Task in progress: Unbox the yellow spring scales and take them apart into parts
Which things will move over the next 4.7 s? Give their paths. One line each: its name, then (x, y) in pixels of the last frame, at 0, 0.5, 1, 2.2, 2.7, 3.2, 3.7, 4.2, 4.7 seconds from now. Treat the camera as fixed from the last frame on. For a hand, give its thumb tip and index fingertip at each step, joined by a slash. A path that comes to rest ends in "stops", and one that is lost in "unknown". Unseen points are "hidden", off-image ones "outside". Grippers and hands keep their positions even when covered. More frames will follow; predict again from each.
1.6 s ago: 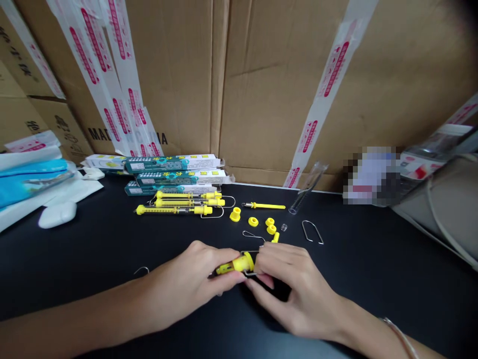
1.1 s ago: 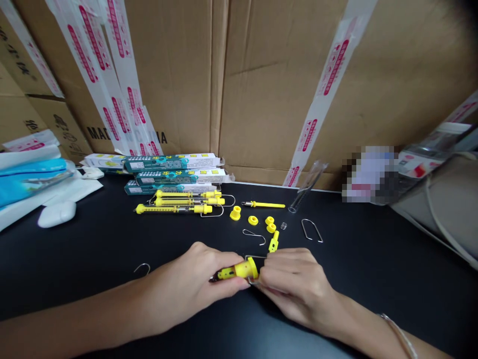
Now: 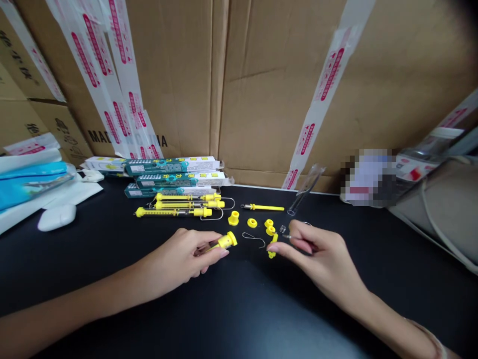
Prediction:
yellow spring scale rod with spring and hook: (212, 245) (211, 248) (211, 249) (212, 252) stops
clear plastic scale tube: (209, 246) (208, 250) (208, 251) (209, 253) stops
metal wire handle loop: (290, 237) (320, 283) (321, 230) (301, 231) (302, 236) (307, 238) (320, 242) (328, 258) (331, 260)
metal wire handle loop: (310, 234) (310, 234) (310, 234) (310, 234) (312, 240) (318, 244) (327, 243) (312, 243) (308, 242)
right hand: (266, 244)/(314, 260) (279, 281)/(305, 304) (290, 230)/(325, 255) (319, 217)/(305, 222) (310, 229)/(303, 230) (315, 229)/(313, 233) (313, 224)/(305, 229) (309, 254)/(295, 233) (312, 253)/(295, 231)

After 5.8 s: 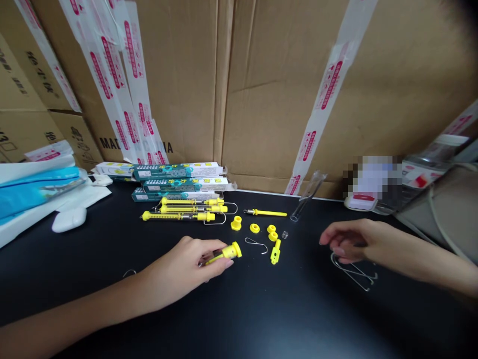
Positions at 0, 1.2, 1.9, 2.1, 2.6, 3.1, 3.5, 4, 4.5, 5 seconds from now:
yellow spring scale rod with spring and hook: (214, 257) (212, 262) (151, 284) stops
clear plastic scale tube: (211, 258) (212, 262) (234, 274) (218, 270) (218, 266) (219, 265) (218, 264) (219, 264) (224, 267) (222, 267)
yellow flanged end cap: (232, 251) (234, 255) (252, 271) (257, 265) (268, 252) (269, 242) (259, 252) (257, 252) (266, 246) (264, 249)
metal wire handle loop: (351, 272) (299, 248) (298, 243) stops
metal wire handle loop: (354, 268) (304, 248) stops
left hand: (233, 259)/(228, 267) (233, 263)/(229, 265) (228, 278)/(238, 268) (227, 275)/(241, 263) (224, 275)/(237, 266) (223, 275)/(237, 265) (223, 274)/(236, 264) (223, 274)/(237, 264) (220, 277)/(260, 260) (222, 276)/(259, 254)
right hand: (340, 250)/(323, 247) (301, 232)/(298, 235) (248, 277)/(240, 264) (257, 268)/(247, 261) (265, 256)/(267, 247) (273, 246)/(257, 233) (267, 258)/(250, 244) (262, 258)/(253, 246) (267, 248)/(261, 233) (267, 249)/(258, 235)

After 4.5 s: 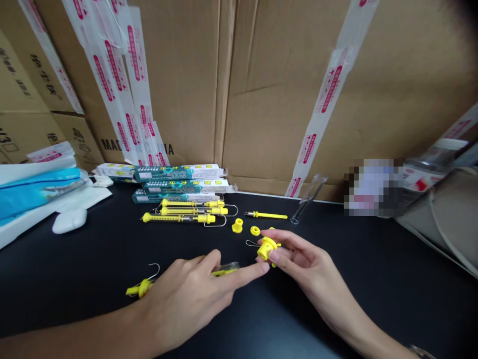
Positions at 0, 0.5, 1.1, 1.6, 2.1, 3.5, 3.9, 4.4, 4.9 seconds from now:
yellow flanged end cap: (267, 249) (265, 252) (267, 251) (265, 253) (267, 251) (265, 251) (265, 250) (274, 246) (269, 283)
left hand: (220, 280)/(260, 263) (223, 279)/(259, 256) (221, 281)/(254, 261) (220, 282)/(256, 263) (219, 280)/(259, 257) (220, 282)/(256, 260) (221, 283)/(253, 263) (223, 278)/(242, 259) (222, 277)/(233, 266)
right hand: (268, 251)/(262, 235) (267, 252)/(259, 237) (270, 257)/(263, 243) (265, 256)/(260, 241) (267, 251)/(261, 237) (266, 252)/(262, 240) (266, 253)/(261, 239) (273, 248)/(266, 240) (250, 278)/(240, 268)

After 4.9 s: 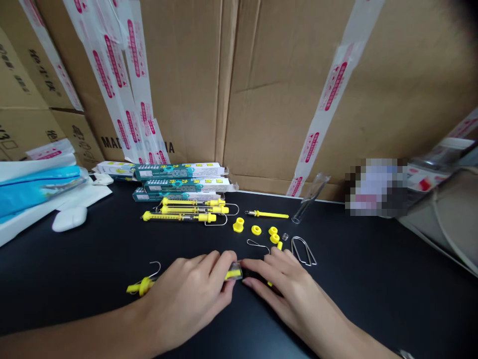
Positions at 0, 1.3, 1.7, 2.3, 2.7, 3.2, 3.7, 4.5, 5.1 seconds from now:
yellow flanged end cap: (270, 283) (311, 247) (316, 246) (310, 248) (321, 242) (314, 247) (324, 240) (256, 264) (233, 233)
small clear plastic insert: (240, 269) (284, 241) (285, 241) (283, 244) (290, 235) (285, 242) stops
left hand: (222, 276)/(233, 266) (221, 276)/(228, 276) (223, 278)/(228, 278) (222, 277)/(228, 279) (221, 277)/(228, 278) (223, 277)/(229, 278) (222, 277)/(228, 278) (222, 279)/(228, 277) (222, 275)/(228, 274)
right hand: (251, 278)/(241, 268) (291, 240)/(279, 242) (288, 240)/(280, 241) (284, 244)/(278, 243) (294, 235)/(294, 239) (290, 242)/(283, 241) (291, 231)/(291, 218) (260, 273)/(247, 256) (247, 245)/(225, 231)

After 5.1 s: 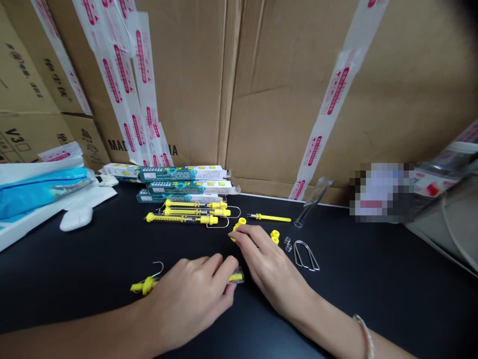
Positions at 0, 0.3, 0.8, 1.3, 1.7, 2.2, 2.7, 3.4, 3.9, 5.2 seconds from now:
yellow spring scale rod with spring and hook: (152, 285) (154, 282) (219, 262) (204, 238) (220, 266) (224, 270) (230, 254) (231, 263) (246, 262) (240, 251)
clear plastic scale tube: (235, 276) (229, 263) (233, 261) (205, 205) (219, 213) (223, 212) (220, 230) (227, 233) (197, 218) hidden
left hand: (223, 278)/(230, 277) (226, 266)/(234, 254) (226, 256)/(227, 243) (219, 241)/(217, 252) (222, 228)/(232, 246) (227, 233)/(235, 244) (249, 260)/(246, 256) (253, 253)/(239, 256) (223, 220)/(217, 232) (254, 261)/(260, 275)
right hand: (249, 248)/(227, 233) (255, 265)/(233, 247) (256, 265)/(249, 255) (238, 294)/(238, 249) (224, 283)/(226, 298) (222, 335)/(224, 311) (245, 274)/(239, 272) (233, 294)/(225, 300) (270, 267)/(282, 300) (243, 280)/(226, 282)

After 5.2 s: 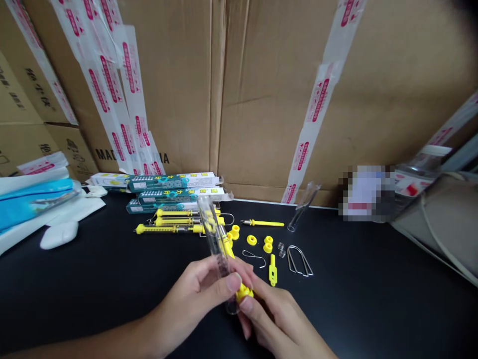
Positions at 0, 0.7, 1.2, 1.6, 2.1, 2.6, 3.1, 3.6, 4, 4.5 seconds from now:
yellow spring scale rod with spring and hook: (232, 262) (222, 269) (237, 272) (224, 267) (221, 259) (220, 251) (233, 268) (218, 260) (216, 258) (215, 263)
clear plastic scale tube: hidden (207, 228) hidden (373, 197) (316, 211) stops
left hand: (244, 275)/(252, 288) (233, 256)/(236, 258) (260, 319)/(255, 309) (239, 267)/(229, 245) (234, 253)/(230, 243) (231, 247)/(231, 257) (240, 267)/(242, 283) (225, 253)/(231, 266) (233, 262)/(231, 267) (235, 267)/(231, 270)
right hand: (235, 294)/(220, 295) (238, 302)/(236, 264) (265, 308)/(249, 285) (345, 197)/(343, 201) (303, 227)/(303, 221) (304, 236)/(313, 218) (272, 259)/(264, 237) (225, 315)/(217, 308) (219, 333)/(218, 298) (216, 332)/(210, 306)

